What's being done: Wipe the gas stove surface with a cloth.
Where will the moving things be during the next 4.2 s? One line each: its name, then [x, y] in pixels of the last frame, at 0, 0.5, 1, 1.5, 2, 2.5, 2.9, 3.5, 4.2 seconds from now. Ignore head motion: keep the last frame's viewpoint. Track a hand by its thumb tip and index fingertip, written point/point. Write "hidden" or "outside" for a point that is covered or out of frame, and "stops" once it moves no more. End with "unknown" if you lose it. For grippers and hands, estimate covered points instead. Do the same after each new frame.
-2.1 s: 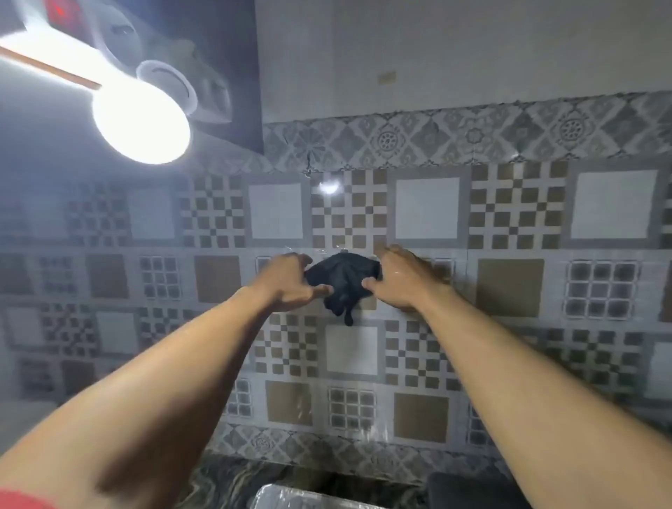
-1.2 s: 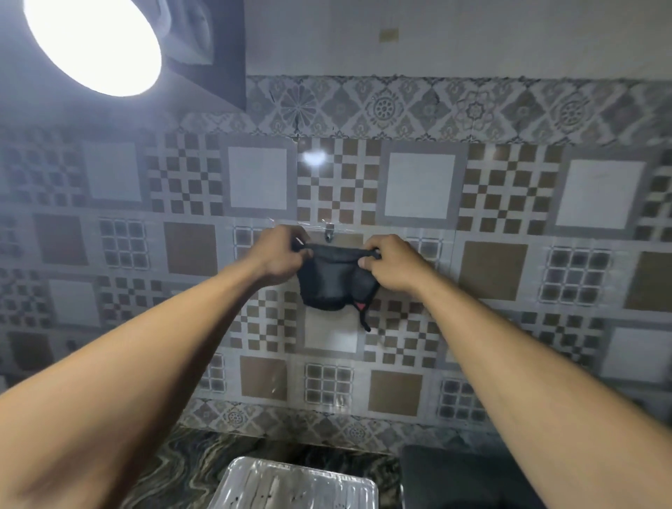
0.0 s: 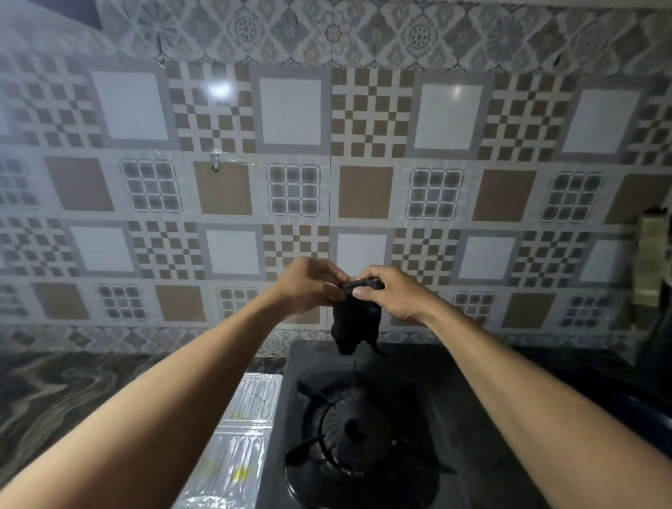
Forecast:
black cloth: [356, 316] [390, 333] [354, 355] [344, 361] [354, 358] [358, 355] [355, 357] [414, 364] [431, 369]
left hand: [337, 299]/[342, 286] [324, 326]/[326, 318] [302, 358]/[300, 336] [302, 359]/[298, 334] [302, 359]/[295, 334] [303, 360]/[296, 334] [308, 357]/[298, 334] [357, 362]/[351, 346] [361, 363]/[357, 347]
right hand: [353, 290]/[355, 290] [374, 307]/[379, 307] [338, 351]/[331, 335] [334, 356]/[321, 340] [351, 353]/[329, 337] [356, 350]/[340, 330] [351, 351]/[333, 333] [408, 355]/[398, 334] [422, 359]/[421, 338]

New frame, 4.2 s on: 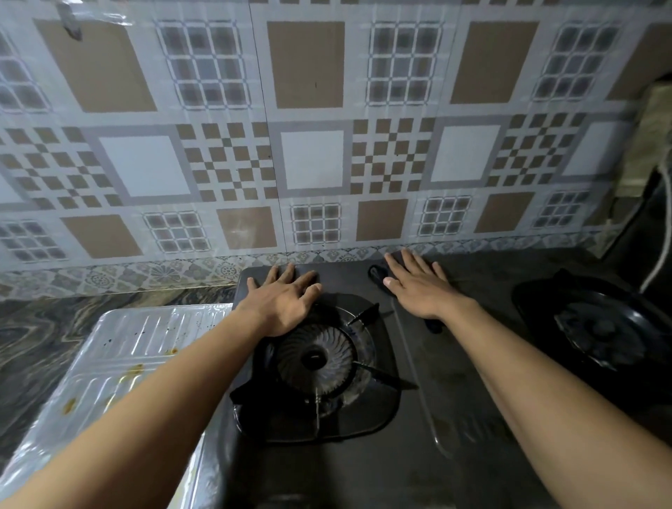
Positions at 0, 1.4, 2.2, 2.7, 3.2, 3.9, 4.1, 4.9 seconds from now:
black cloth: [397, 284] [424, 343] [438, 388] [507, 382] [459, 424] [538, 444] [563, 435] [494, 432]
right hand: [387, 276]/[387, 252] [394, 316]/[402, 287] [408, 366]/[413, 327] [495, 366]/[507, 334] [451, 416]/[454, 369] [524, 435]/[534, 388] [550, 429]/[571, 390] [486, 432]/[485, 379]

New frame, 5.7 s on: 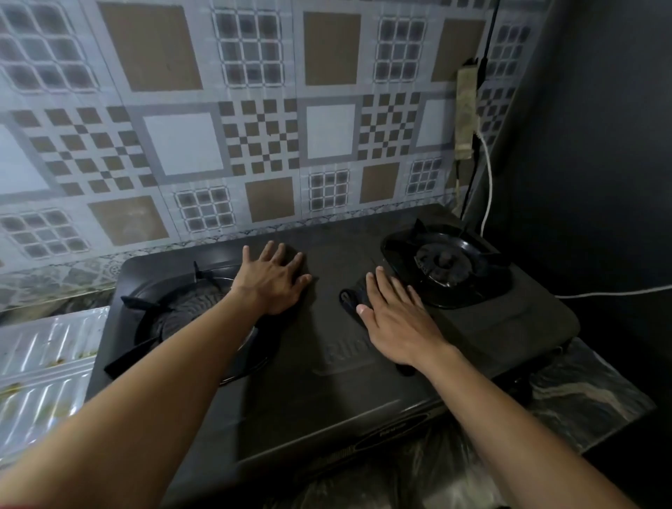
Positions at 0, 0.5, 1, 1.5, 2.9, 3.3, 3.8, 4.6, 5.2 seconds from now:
black cloth: [372, 305] [352, 273] [311, 238] [347, 224] [411, 213] [380, 220] [339, 246] [349, 275] [369, 306]
left hand: [310, 274]/[301, 248] [301, 268]/[293, 245] [302, 267]/[284, 242] [312, 265]/[293, 239] [313, 264]/[296, 237] [312, 266]/[295, 237] [310, 265]/[294, 239] [285, 261]/[286, 243] [298, 268]/[290, 251]
right hand: [362, 303]/[369, 270] [338, 264]/[341, 241] [299, 229]/[300, 214] [333, 221]/[344, 200] [408, 208]/[443, 198] [365, 215]/[393, 197] [327, 245]/[332, 220] [339, 273]/[338, 254] [358, 303]/[359, 280]

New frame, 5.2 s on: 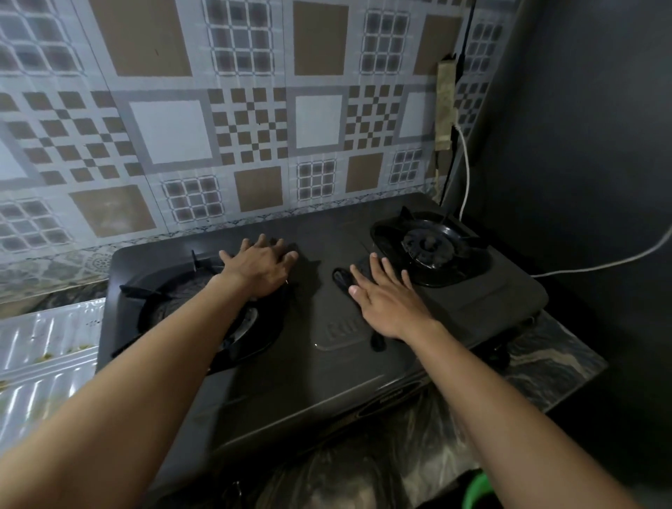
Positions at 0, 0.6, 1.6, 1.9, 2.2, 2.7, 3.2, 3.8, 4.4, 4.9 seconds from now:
black cloth: [364, 288] [362, 310] [441, 311] [493, 293] [512, 273] [429, 321] [410, 327] [312, 363] [258, 385] [220, 406]
left hand: [295, 253]/[286, 238] [303, 305]/[299, 271] [310, 320]/[306, 283] [310, 320]/[302, 284] [312, 320]/[304, 284] [313, 324]/[309, 285] [267, 330]/[268, 288] [190, 351]/[171, 294] [188, 346]/[174, 290] [192, 340]/[168, 283]
right hand: [355, 285]/[353, 264] [345, 308]/[336, 283] [436, 311]/[426, 288] [485, 291]/[480, 274] [502, 272]/[504, 261] [418, 319]/[415, 300] [394, 325]/[390, 304] [287, 368]/[292, 332] [230, 399]/[236, 356] [191, 430]/[198, 384]

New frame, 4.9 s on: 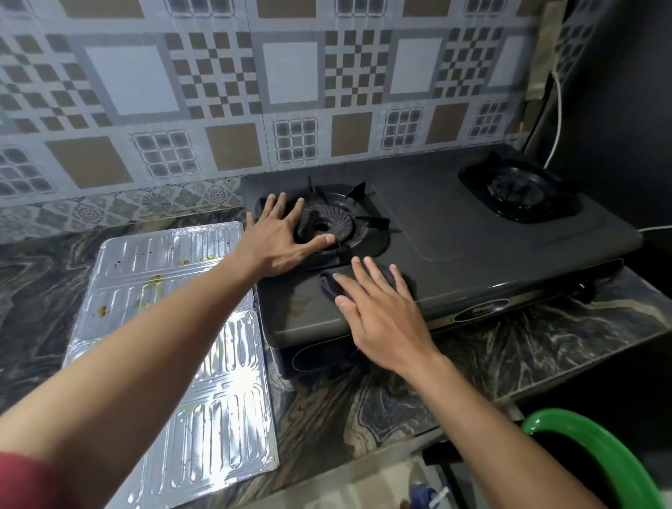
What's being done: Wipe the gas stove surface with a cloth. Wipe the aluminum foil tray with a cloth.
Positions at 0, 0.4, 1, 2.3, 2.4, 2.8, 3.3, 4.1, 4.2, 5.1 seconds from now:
black cloth: [359, 283] [361, 286] [378, 286] [340, 300] [378, 287] [400, 285] [419, 282] [427, 248] [418, 240] [195, 258]
left hand: [331, 237]/[300, 197] [320, 220]/[305, 199] [316, 220]/[313, 204] [335, 238]/[307, 206] [335, 237]/[306, 205] [339, 236]/[316, 201] [404, 271]/[381, 256] [411, 218]/[410, 226] [405, 205]/[397, 213] [153, 214]/[165, 228]
right hand: [343, 294]/[337, 269] [340, 296]/[340, 271] [362, 299]/[358, 274] [326, 327]/[318, 289] [369, 307]/[359, 273] [405, 279]/[399, 244] [419, 256]/[408, 248] [466, 219]/[443, 223] [445, 216]/[440, 215] [193, 225]/[179, 223]

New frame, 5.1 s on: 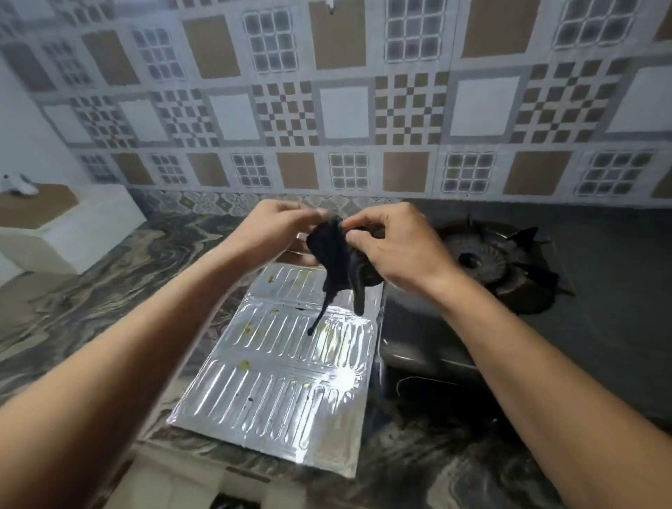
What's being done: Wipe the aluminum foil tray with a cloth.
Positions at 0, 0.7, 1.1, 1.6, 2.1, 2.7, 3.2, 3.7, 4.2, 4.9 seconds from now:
black cloth: [341, 257] [294, 241] [306, 239] [320, 255] [322, 243] [288, 249] [310, 236] [357, 242] [328, 249] [363, 250]
left hand: [323, 215]/[328, 228] [290, 240]/[288, 243] [293, 240]/[298, 232] [291, 241]/[295, 237] [277, 257]/[288, 232] stops
right hand: [348, 230]/[339, 226] [311, 225]/[299, 207] [318, 231]/[319, 218] [321, 237]/[322, 226] [309, 242]/[323, 234] [287, 265]/[279, 244] [297, 241]/[308, 227] [343, 245]/[358, 237] [312, 253]/[327, 240] [352, 257]/[364, 242]

